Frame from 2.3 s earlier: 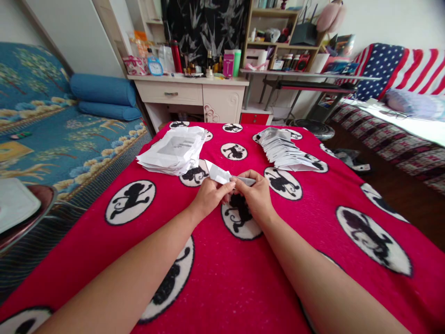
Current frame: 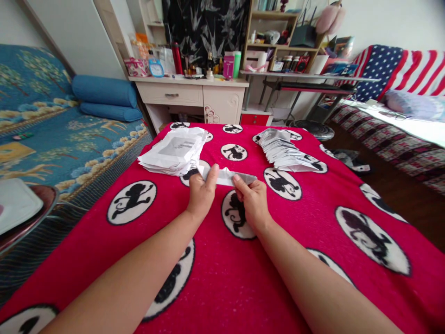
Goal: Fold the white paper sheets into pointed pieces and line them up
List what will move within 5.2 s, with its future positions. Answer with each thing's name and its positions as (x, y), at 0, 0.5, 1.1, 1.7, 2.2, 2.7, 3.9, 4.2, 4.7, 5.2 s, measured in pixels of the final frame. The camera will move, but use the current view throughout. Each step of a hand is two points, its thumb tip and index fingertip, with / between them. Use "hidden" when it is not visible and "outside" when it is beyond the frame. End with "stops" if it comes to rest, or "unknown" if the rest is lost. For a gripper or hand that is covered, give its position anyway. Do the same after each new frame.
folded white paper boat: (227, 177) (230, 173) (229, 185) (226, 185) (226, 184) (230, 182) (300, 180) (300, 171) (295, 165) (295, 162)
left hand: (217, 166)/(212, 182) (218, 167)/(216, 166) (219, 178)/(219, 176) (220, 179)/(220, 178) (219, 179)/(221, 176) (223, 180)/(225, 178) (224, 181)/(225, 184) (224, 181)/(225, 184) (224, 181)/(226, 184) (193, 161)/(195, 155)
right hand: (236, 175)/(241, 192) (237, 177)/(236, 176) (238, 179)/(237, 179) (233, 189)/(231, 187) (228, 193)/(228, 184) (235, 185)/(231, 184) (309, 180)/(302, 179) (307, 175)/(305, 177) (300, 168)/(300, 171) (273, 178)/(267, 175)

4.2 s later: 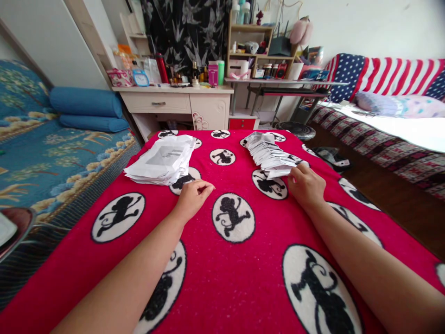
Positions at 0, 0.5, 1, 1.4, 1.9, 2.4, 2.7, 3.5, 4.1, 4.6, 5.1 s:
folded white paper boat: (284, 171) (280, 166) (277, 163) stops
white paper sheet with gray print: (165, 156) (165, 156) (165, 156) (165, 156) (165, 156) (167, 155) (167, 157) (214, 176) (220, 177) (228, 188) (224, 188)
left hand: (213, 186)/(215, 189) (213, 187)/(215, 189) (180, 169)/(182, 164) (154, 171)/(157, 166) (168, 169)/(169, 170) (167, 172)/(164, 165) (162, 176)/(160, 173) (225, 197)/(226, 194) (188, 166)/(194, 166) (230, 211)/(233, 198) (216, 195)/(215, 180)
right hand: (291, 174)/(289, 176) (285, 168)/(285, 170) (259, 180)/(254, 177) (236, 191)/(230, 190) (236, 191)/(230, 190) (236, 192)/(230, 190) (236, 192)/(229, 191) (239, 195)/(230, 173) (238, 184)/(233, 185) (243, 185)/(245, 169) (235, 188)/(237, 175)

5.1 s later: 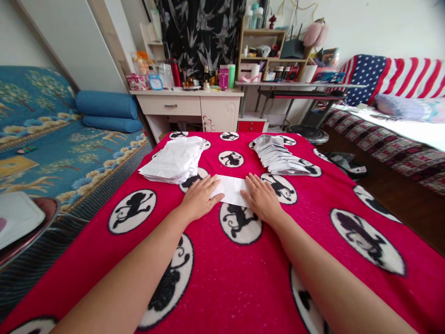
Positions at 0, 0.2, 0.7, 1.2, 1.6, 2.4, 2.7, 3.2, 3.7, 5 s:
white paper sheet with gray print: (232, 189) (233, 190) (235, 190) (239, 187) (232, 179) (228, 181) (228, 183) (229, 183) (225, 193) (222, 215)
left hand: (224, 196)/(223, 181) (220, 193)/(220, 180) (222, 195)/(218, 176) (235, 207)/(240, 194) (215, 188)/(223, 191) (224, 195)/(228, 195) (220, 192)/(220, 188) (221, 193)/(213, 176) (218, 187)/(216, 175) (223, 205)/(225, 194)
right hand: (243, 190)/(246, 177) (248, 188)/(248, 176) (254, 185)/(259, 173) (256, 184)/(256, 177) (256, 197)/(244, 186) (237, 198)/(236, 197) (240, 192)/(241, 196) (240, 195)/(245, 178) (246, 179)/(246, 175) (232, 207)/(234, 200)

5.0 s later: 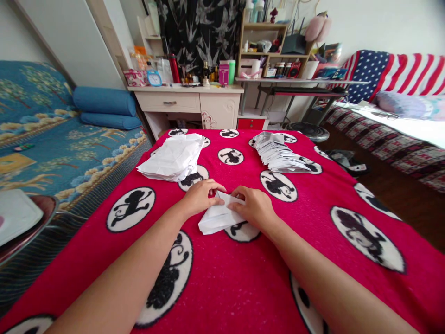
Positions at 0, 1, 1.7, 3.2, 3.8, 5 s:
white paper sheet with gray print: (221, 212) (229, 194) (229, 196) (229, 193) (227, 190) (233, 190)
left hand: (223, 202)/(225, 192) (223, 197)/(219, 167) (227, 196)/(224, 198) (211, 195)/(220, 196) (214, 191)/(209, 192) (228, 201)/(230, 193)
right hand: (231, 205)/(233, 197) (242, 196)/(241, 182) (236, 198)/(236, 199) (251, 199)/(245, 197) (242, 191)/(247, 195) (244, 188)/(244, 186)

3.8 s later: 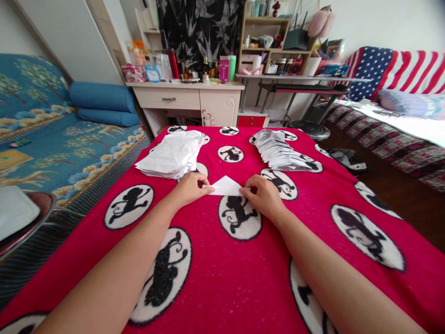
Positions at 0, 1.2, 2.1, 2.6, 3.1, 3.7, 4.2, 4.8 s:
white paper sheet with gray print: (227, 187) (233, 188) (239, 192) (237, 189) (210, 186) (218, 189) (218, 192) (230, 185)
left hand: (214, 189)/(209, 190) (228, 199)/(230, 191) (234, 188)/(233, 192) (225, 186)/(223, 186) (199, 162)/(199, 168) (225, 178)/(222, 175) (203, 164)/(204, 173) (232, 179)/(233, 184)
right hand: (242, 189)/(247, 193) (244, 186)/(244, 184) (239, 182)/(239, 185) (253, 175)/(253, 179) (233, 192)/(236, 197) (225, 196)/(229, 200) (231, 195)/(239, 203) (228, 195)/(233, 197)

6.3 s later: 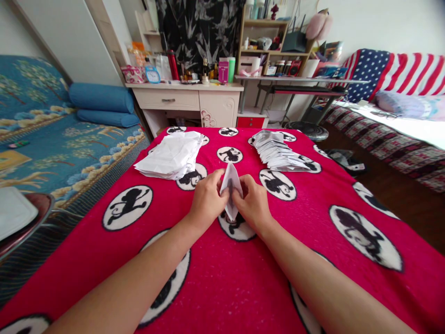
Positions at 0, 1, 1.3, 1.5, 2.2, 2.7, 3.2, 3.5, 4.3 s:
white paper sheet with gray print: (231, 188) (239, 188) (232, 183) (232, 189) (233, 201) (233, 201) (232, 204) (231, 203) (228, 201)
left hand: (226, 188)/(229, 173) (230, 198)/(234, 195) (229, 187)/(224, 185) (233, 193)/(226, 176) (235, 191)/(233, 191) (227, 190)/(228, 185) (231, 190)/(233, 188) (231, 191)/(233, 189) (227, 197)/(226, 193)
right hand: (236, 191)/(236, 186) (244, 184)/(248, 189) (246, 175)/(243, 189) (236, 184)/(238, 187) (236, 185)/(236, 185) (235, 186)/(238, 185) (233, 189)/(237, 191) (237, 183)/(236, 193) (231, 192)/(232, 190)

